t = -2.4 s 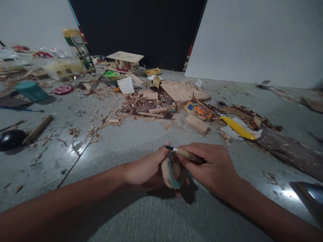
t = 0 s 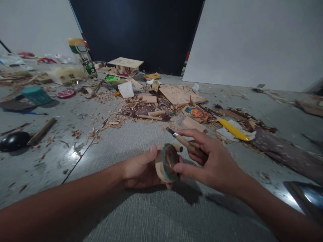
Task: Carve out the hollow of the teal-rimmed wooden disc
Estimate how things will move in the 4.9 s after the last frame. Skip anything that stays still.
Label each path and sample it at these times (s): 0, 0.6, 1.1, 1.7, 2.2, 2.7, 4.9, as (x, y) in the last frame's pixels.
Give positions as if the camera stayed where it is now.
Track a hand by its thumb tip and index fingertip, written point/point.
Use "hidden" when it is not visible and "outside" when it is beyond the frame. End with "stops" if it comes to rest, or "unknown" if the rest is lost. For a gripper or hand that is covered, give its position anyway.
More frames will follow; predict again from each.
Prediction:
teal-rimmed wooden disc: (168, 163) (162, 160) (167, 172) (168, 172) (169, 173) (166, 169) (162, 234)
wooden-handled carving chisel: (188, 145) (191, 151) (197, 157) (198, 155) (199, 156) (199, 154) (168, 159)
left hand: (153, 141)/(181, 165) (146, 133)/(182, 156) (150, 149)/(189, 165) (167, 154)/(190, 171) (153, 163)/(195, 167) (148, 150)/(191, 168) (157, 145)/(210, 177)
right hand: (172, 167)/(172, 138) (181, 157)/(170, 152) (190, 159)/(175, 152) (191, 159)/(179, 155) (192, 162)/(179, 154) (190, 160)/(177, 153) (145, 167)/(154, 179)

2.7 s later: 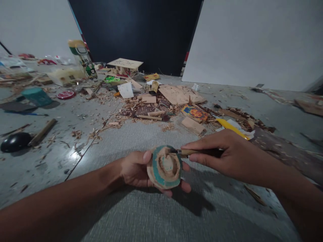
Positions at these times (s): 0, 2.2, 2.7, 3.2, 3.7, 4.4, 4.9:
teal-rimmed wooden disc: (165, 167) (160, 229) (164, 207) (165, 185) (164, 156) (165, 157) (166, 161)
wooden-handled carving chisel: (197, 153) (167, 158) (171, 153) (178, 139) (197, 160) (194, 164) (196, 171)
left hand: (147, 149)/(189, 167) (156, 144)/(207, 174) (164, 143)/(220, 207) (157, 137)/(202, 181) (158, 137)/(176, 141) (160, 147)/(175, 142) (164, 153)/(177, 145)
right hand: (188, 159)/(176, 152) (144, 165)/(153, 177) (153, 162)/(157, 169) (162, 139)/(164, 147) (193, 164)/(178, 159) (189, 165)/(175, 171) (188, 170)/(176, 177)

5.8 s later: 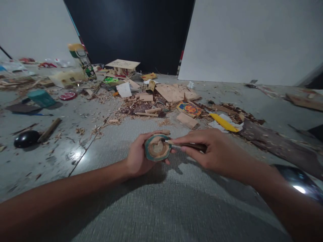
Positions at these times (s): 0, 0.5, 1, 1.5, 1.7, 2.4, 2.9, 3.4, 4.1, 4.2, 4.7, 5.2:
teal-rimmed wooden disc: (158, 147) (158, 146) (159, 149) (160, 149) (160, 151) (160, 153) (159, 151) (158, 154) stops
wooden-handled carving chisel: (186, 144) (184, 142) (182, 139) (181, 136) (180, 138) (180, 140) (180, 140) (178, 141) (176, 143) (177, 143) (176, 144) (175, 146)
left hand: (154, 134)/(169, 133) (154, 133)/(168, 133) (157, 135)/(172, 137) (156, 133)/(174, 139) (156, 135)/(176, 138) (159, 136)/(178, 141) (155, 135)/(177, 140) (155, 138)/(176, 141) (156, 139)/(175, 144) stops
right hand: (183, 148)/(169, 144) (175, 143)/(169, 141) (177, 143)/(171, 141) (177, 139)/(171, 139) (177, 140)/(170, 140) (177, 142)/(171, 143) (177, 144)/(169, 143) (175, 142)/(168, 143) (174, 146)/(165, 146) (173, 146)/(165, 146) (172, 146)/(163, 146) (172, 149)/(161, 149)

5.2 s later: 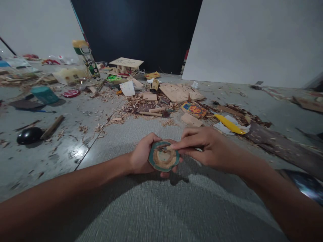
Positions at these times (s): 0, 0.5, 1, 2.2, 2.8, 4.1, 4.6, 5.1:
teal-rimmed wooden disc: (164, 156) (160, 145) (162, 143) (160, 144) (160, 145) (161, 150) stops
wooden-handled carving chisel: (183, 147) (189, 146) (194, 137) (186, 139) (183, 139) (182, 142) (183, 143) (183, 144)
left hand: (162, 140)/(183, 145) (154, 132)/(171, 132) (158, 129)/(175, 134) (158, 130)/(170, 133) (159, 132)/(169, 134) (163, 135)/(180, 140) (163, 135)/(182, 140) (164, 136)/(182, 142)
right hand: (179, 150)/(168, 150) (185, 148)/(175, 147) (189, 140)/(177, 140) (181, 142)/(171, 143) (178, 141)/(169, 139) (178, 145)/(166, 142) (178, 146)/(165, 145) (178, 147)/(164, 146)

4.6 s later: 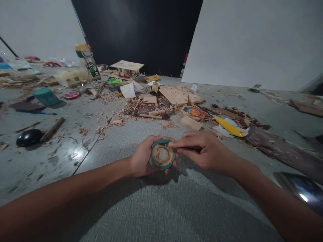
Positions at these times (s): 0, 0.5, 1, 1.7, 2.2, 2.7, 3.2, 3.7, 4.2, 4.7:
teal-rimmed wooden disc: (163, 154) (162, 155) (163, 146) (162, 148) (162, 149) (160, 149) (161, 150) (158, 146) (159, 146) (162, 145)
wooden-handled carving chisel: (183, 146) (183, 147) (193, 142) (192, 146) (189, 150) (192, 152) (190, 155) (177, 155) (182, 153) (186, 153)
left hand: (163, 138)/(181, 143) (164, 139)/(181, 144) (160, 133)/(173, 139) (160, 133)/(175, 140) (163, 137)/(175, 139) (158, 134)/(176, 139) (159, 138)/(174, 140) (157, 137)/(168, 131) (152, 137)/(166, 133) (156, 136)/(168, 131)
right hand: (178, 149)/(165, 148) (177, 150)/(164, 149) (188, 145)/(175, 143) (187, 147)/(170, 147) (184, 150)/(174, 158) (183, 149)/(175, 157) (182, 152)/(175, 160) (173, 151)/(167, 152) (175, 150)/(168, 142) (179, 150)/(169, 149)

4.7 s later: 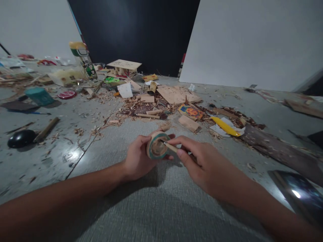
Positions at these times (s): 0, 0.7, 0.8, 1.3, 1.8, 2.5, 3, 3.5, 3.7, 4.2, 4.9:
wooden-handled carving chisel: (183, 153) (181, 160) (177, 158) (169, 154) (185, 149) (191, 145) (186, 148) (187, 144) (190, 144) (187, 147) (186, 149)
left hand: (152, 136)/(165, 131) (155, 135)/(168, 136) (154, 135)/(166, 136) (149, 135)/(163, 135) (155, 132)/(171, 135) (156, 132)/(170, 137) (158, 134)/(166, 144) (154, 134)/(169, 141) (155, 135)/(170, 139) (158, 135)/(168, 144) (159, 137)/(168, 144)
right hand: (176, 150)/(165, 149) (173, 158)/(160, 157) (171, 157)/(160, 157) (166, 153)/(156, 146) (179, 151)/(164, 146) (187, 145)/(172, 145) (183, 149)/(170, 151) (185, 146)/(171, 145) (189, 147)/(174, 144) (187, 150)/(172, 148) (184, 151)/(169, 151)

